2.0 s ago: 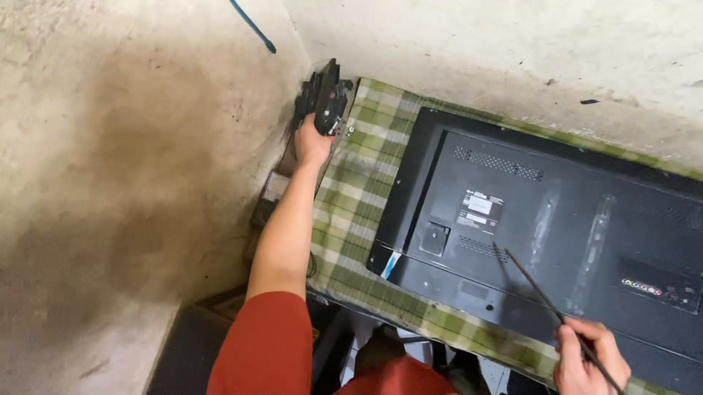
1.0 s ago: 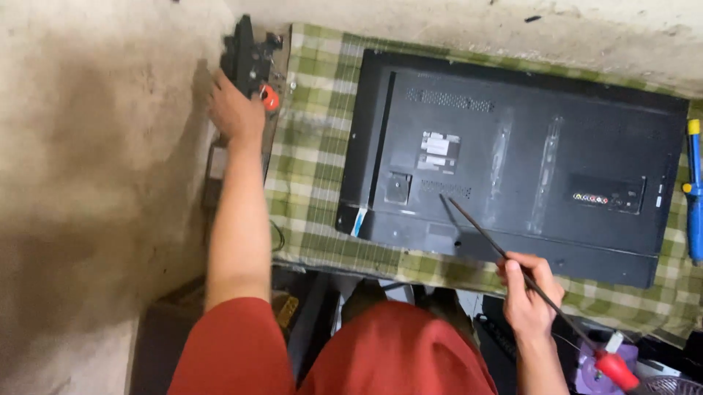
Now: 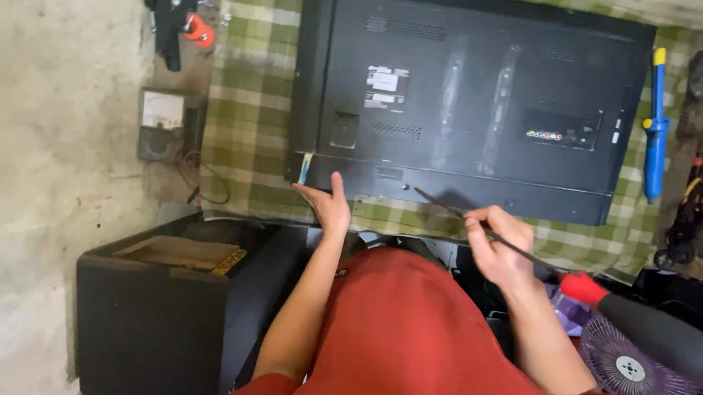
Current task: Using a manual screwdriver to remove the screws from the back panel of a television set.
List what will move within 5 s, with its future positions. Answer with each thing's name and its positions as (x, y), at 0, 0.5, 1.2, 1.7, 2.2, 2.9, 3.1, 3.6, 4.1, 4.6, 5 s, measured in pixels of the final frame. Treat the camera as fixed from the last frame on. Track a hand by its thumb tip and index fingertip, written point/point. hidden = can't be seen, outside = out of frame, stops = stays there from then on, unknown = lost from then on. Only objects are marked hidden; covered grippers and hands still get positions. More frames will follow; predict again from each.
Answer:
long screwdriver with red and black handle: (549, 270) (649, 266) (688, 230) (686, 221) outside outside outside outside outside outside hidden
left hand: (340, 178)/(299, 186) (333, 167)/(295, 178) (334, 169)/(303, 180) (333, 170)/(304, 179) (643, 117)/(639, 66) outside outside (669, 120)/(654, 124) (506, 149)/(506, 140) (496, 111)/(496, 103) (326, 80)/(319, 75)
right hand: (472, 219)/(466, 222) (576, 212)/(570, 210) (632, 171)/(627, 169) (633, 169)/(627, 168) (656, 116)/(641, 134) outside outside outside outside outside (562, 127)/(533, 126)

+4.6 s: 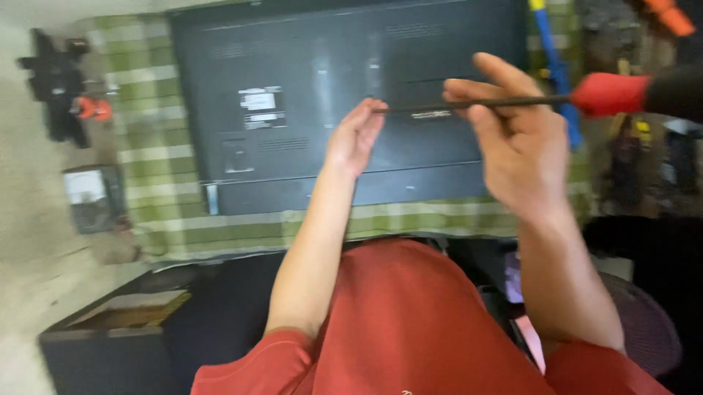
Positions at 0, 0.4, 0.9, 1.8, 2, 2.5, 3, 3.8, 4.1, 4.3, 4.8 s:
long screwdriver with red and black handle: (560, 100) hidden hidden (550, 90) (544, 96) stops
small screwdriver with dark and yellowish handle: hidden hidden hidden hidden hidden (626, 56) (534, 217) (520, 216) (516, 214) stops
left hand: (369, 110)/(371, 101) (209, 122)/(202, 119) (125, 108)/(134, 100) (440, 179)/(432, 157) (483, 204)/(478, 161) (481, 205)/(477, 159) (486, 201)/(492, 160) stops
right hand: (475, 110)/(479, 62) (360, 136)/(355, 134) (474, 184)/(465, 197) (574, 120)/(573, 109) (615, 90)/(624, 76) (620, 83)/(642, 65) (541, 221)/(535, 212) (519, 228)/(522, 226) (515, 227)/(516, 226) stops

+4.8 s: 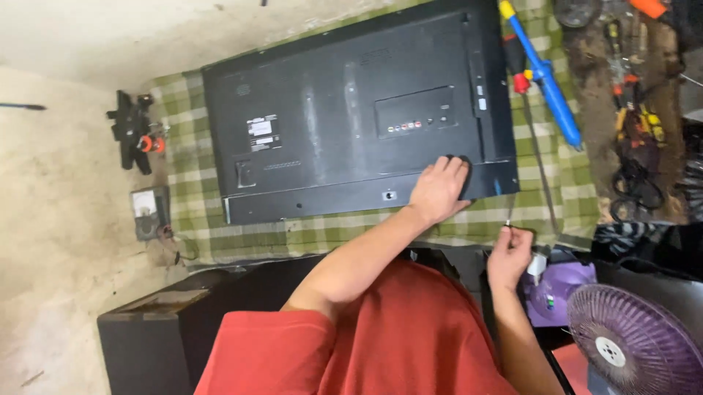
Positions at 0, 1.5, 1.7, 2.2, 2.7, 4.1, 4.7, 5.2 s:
small screwdriver with dark and yellowish handle: (509, 219) (507, 223) (506, 224) (540, 200) hidden (549, 203) stops
black television back panel: (360, 118) (360, 118) (360, 118) (360, 118) (340, 126) (359, 126) (360, 121) (356, 120)
left hand: (465, 205)/(464, 165) (483, 200)/(498, 162) (484, 198)/(499, 161) (487, 202)/(499, 162) (490, 203)/(496, 173) (315, 197)/(319, 207) (315, 202)/(320, 208) (262, 200)/(279, 214)
right hand: (507, 230)/(511, 231) (507, 230)/(510, 229) (501, 226)/(510, 227) (534, 207)/(553, 199) (489, 92)/(504, 101) (515, 103)/(525, 124) (520, 91)/(534, 108) (527, 45)/(540, 60)

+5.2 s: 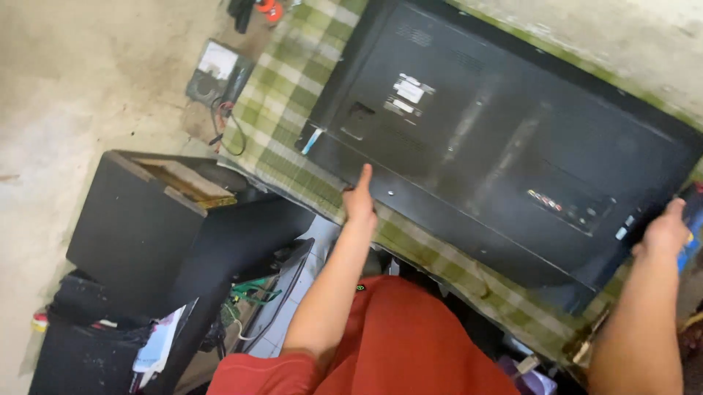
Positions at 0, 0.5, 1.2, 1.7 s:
left hand: (366, 164)/(365, 183) (383, 177)/(364, 191) (379, 180)/(375, 192) (349, 164)/(346, 185)

